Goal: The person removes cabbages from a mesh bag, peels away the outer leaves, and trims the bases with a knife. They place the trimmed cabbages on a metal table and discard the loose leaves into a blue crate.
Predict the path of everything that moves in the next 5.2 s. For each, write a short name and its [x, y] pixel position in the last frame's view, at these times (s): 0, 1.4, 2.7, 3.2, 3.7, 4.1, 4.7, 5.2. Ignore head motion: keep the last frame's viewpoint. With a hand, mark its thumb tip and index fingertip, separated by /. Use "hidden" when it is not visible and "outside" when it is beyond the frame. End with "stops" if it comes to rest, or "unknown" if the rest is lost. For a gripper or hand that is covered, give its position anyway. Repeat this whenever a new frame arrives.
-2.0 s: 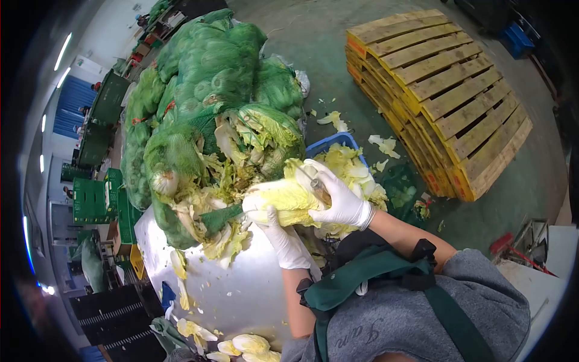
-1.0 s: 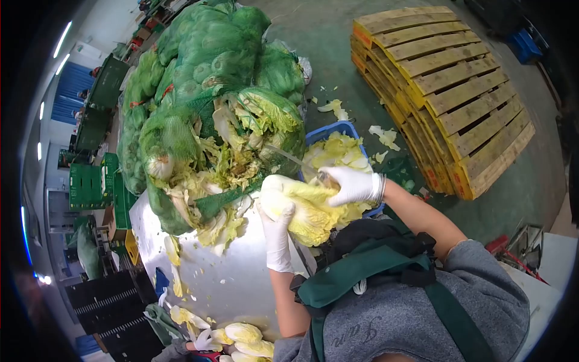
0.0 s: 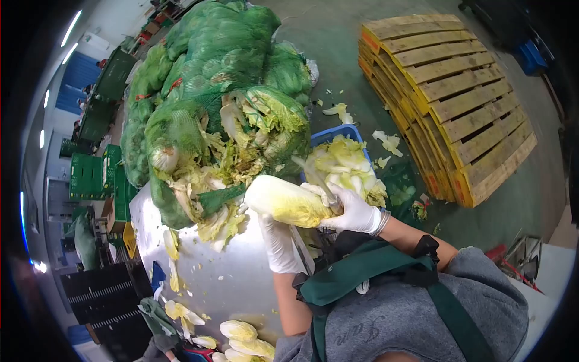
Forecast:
curved knife with wooden handle: [320, 184] [313, 179] hidden [323, 119] [142, 96] [128, 124] [103, 80] [244, 131]
pale yellow napa cabbage: [288, 202] [243, 337] hidden hidden [235, 329] stops
open green mesh bag of cabbages: [224, 154] [224, 154] [226, 155] [231, 150] [202, 159] [190, 168] [184, 148] [209, 173]
left hand: [267, 216]/[265, 191] [236, 338]/[229, 341] [297, 148]/[283, 136] [290, 147]/[287, 153] [158, 176]/[157, 171] [206, 209]/[181, 218] [99, 183]/[97, 184] [265, 215]/[258, 219]
right hand: [320, 228]/[314, 194] [319, 201]/[325, 188] [312, 127]/[304, 133] [316, 125]/[318, 126] [138, 122]/[148, 115] [129, 150]/[134, 140] [100, 103]/[106, 96] [249, 159]/[254, 152]

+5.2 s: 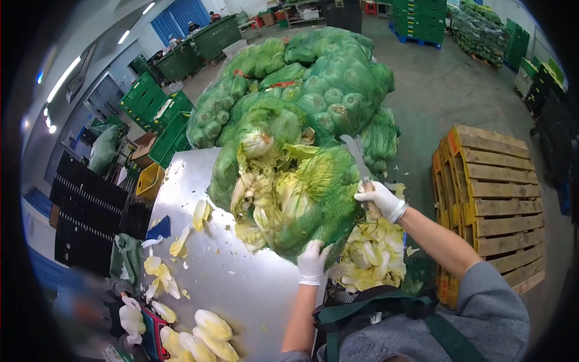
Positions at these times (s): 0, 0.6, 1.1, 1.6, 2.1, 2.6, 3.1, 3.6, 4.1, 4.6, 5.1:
curved knife with wooden handle: [363, 172] [384, 206] [383, 225] [407, 256] [422, 270] [399, 252] [362, 265] [324, 262] [325, 258] [330, 261] [332, 263]
open green mesh bag of cabbages: [285, 181] [294, 188] stops
small yellowish napa cabbage: hidden [293, 231] [292, 235] [344, 248] [372, 247] [372, 247] hidden hidden hidden hidden hidden
large pale napa cabbage: [294, 195] [294, 195] [294, 195] [294, 195] [310, 203] [295, 258] [299, 258] [316, 256] [317, 255] [318, 258] [316, 260]
left hand: [331, 245]/[322, 245] [315, 238]/[310, 236] [276, 220]/[269, 217] [363, 263]/[350, 238] [306, 174]/[291, 169] [287, 282]/[275, 275] [296, 253]/[285, 240] [319, 272]/[295, 248] stops
right hand: [355, 196]/[359, 192] [377, 225]/[382, 222] [372, 242]/[376, 239] [398, 260]/[400, 252] [413, 272]/[416, 265] [394, 271]/[396, 264] [360, 270]/[362, 262] [339, 278]/[343, 271] [340, 272]/[344, 266] [339, 268]/[341, 263] [345, 273]/[346, 269]

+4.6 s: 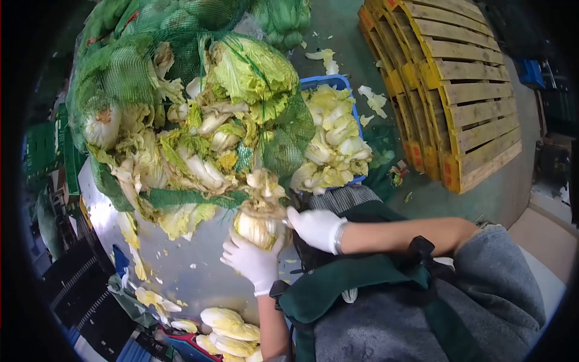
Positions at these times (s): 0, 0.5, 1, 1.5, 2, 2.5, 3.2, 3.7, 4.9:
curved knife with wooden handle: [279, 219] [283, 222] [278, 211] [280, 212] [323, 193] [284, 211] [276, 172] [284, 228] [279, 218]
large pale napa cabbage: [261, 227] [260, 227] [233, 235] [216, 233] [244, 223] [261, 229] [276, 245] [260, 235] [259, 238]
left hand: [277, 236]/[229, 229] [278, 236]/[230, 231] [205, 228]/[193, 220] [240, 235]/[193, 229] [240, 228]/[223, 215] [286, 249]/[230, 233] [287, 276]/[254, 240] [270, 255]/[233, 238] [279, 255]/[237, 233]
right hand: [296, 224]/[294, 214] [306, 230]/[305, 220] [303, 219]/[300, 210] [301, 222]/[300, 213] [338, 198]/[338, 189] [281, 251]/[277, 203] [292, 214]/[294, 188] [308, 245]/[309, 232] [300, 228]/[297, 218]

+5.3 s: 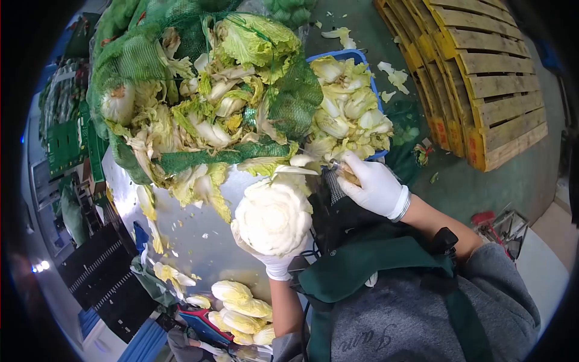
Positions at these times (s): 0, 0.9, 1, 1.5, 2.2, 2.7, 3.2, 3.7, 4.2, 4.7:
curved knife with wooden handle: [342, 169] [409, 157] [407, 155] [308, 2] [259, 74] [239, 68] [261, 106] [259, 126] [245, 117] [272, 118]
leafy green-yellow napa cabbage: [257, 43] [258, 44] [257, 41] [261, 46] [246, 109] [244, 115] [227, 139] [240, 148] [245, 145] [245, 139]
left hand: [307, 233]/[238, 219] [246, 47]/[221, 46] [259, 31]/[228, 40] [228, 39]/[249, 53] [253, 110]/[222, 119] [247, 117]/[199, 134] [227, 156]/[188, 140] [245, 166]/[205, 142] [252, 152]/[208, 139] [250, 152]/[208, 138]
right hand: [342, 180]/[346, 165] [402, 161]/[410, 151] [400, 161]/[408, 151] [293, 17]/[303, 25] [265, 91]/[262, 75] [231, 86]/[244, 77] [259, 137]/[266, 131] [290, 143]/[291, 129] [267, 128]/[268, 119] [291, 125]/[291, 118]

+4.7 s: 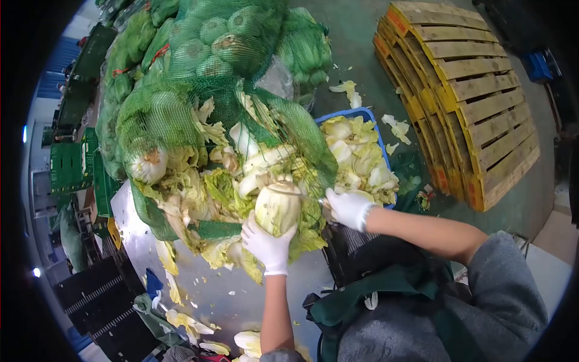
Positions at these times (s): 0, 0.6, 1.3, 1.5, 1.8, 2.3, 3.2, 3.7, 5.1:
curved knife with wooden handle: [312, 198] [315, 204] [294, 200] [297, 196] [302, 198] [377, 149] [426, 115] [422, 129] [416, 169]
leafy green-yellow napa cabbage: [278, 209] [275, 261] [284, 267] [282, 267] [290, 272] [336, 260] [399, 207] [414, 214] [396, 226]
left hand: [292, 228]/[253, 215] [298, 263]/[246, 271] [266, 280]/[243, 263] [265, 279]/[237, 278] [301, 281]/[266, 285] [335, 294]/[285, 281] [359, 207]/[359, 190] [360, 202]/[374, 178] [345, 214]/[355, 187]
right hand: [330, 206]/[329, 199] [327, 238]/[332, 219] [296, 235]/[307, 218] [297, 231]/[308, 217] [302, 230]/[311, 215] [374, 182]/[384, 171] [424, 177]/[425, 157] [434, 187]/[431, 156] [444, 209]/[431, 191]

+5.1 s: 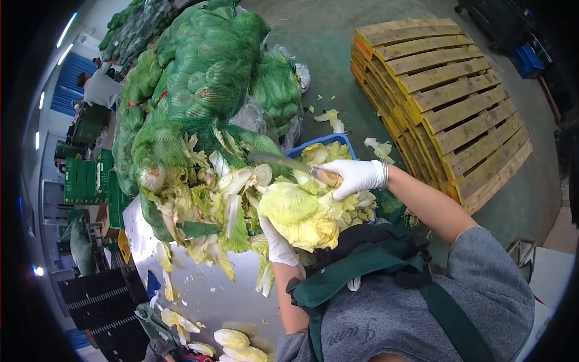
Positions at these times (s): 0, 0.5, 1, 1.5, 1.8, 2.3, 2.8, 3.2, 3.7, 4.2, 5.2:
curved knife with wooden handle: [300, 167] [315, 157] [314, 192] [332, 166] [318, 166] [306, 189] [315, 172] [318, 164] [307, 184] [305, 219] [291, 145]
leafy green-yellow napa cabbage: [299, 215] [279, 223] [292, 209] [287, 212] [281, 217] [296, 234] [283, 218] [295, 227] [286, 222] [266, 232] [281, 236]
left hand: [259, 206]/[275, 189] [240, 215]/[262, 193] [256, 203]/[263, 189] [266, 210]/[242, 202] [298, 225]/[244, 212] [313, 250]/[265, 208] [308, 223]/[256, 206] [319, 235]/[265, 211] [245, 229]/[256, 211] [230, 248]/[240, 216] [254, 218]/[249, 208]
right hand: [335, 199]/[323, 185] [312, 188]/[316, 184] [328, 220]/[324, 198] [313, 207]/[315, 187] [308, 217]/[307, 191] [317, 218]/[298, 192] [304, 229]/[311, 208] [312, 226]/[312, 200] [315, 234]/[311, 208] [305, 250]/[295, 213] [317, 178]/[312, 163]

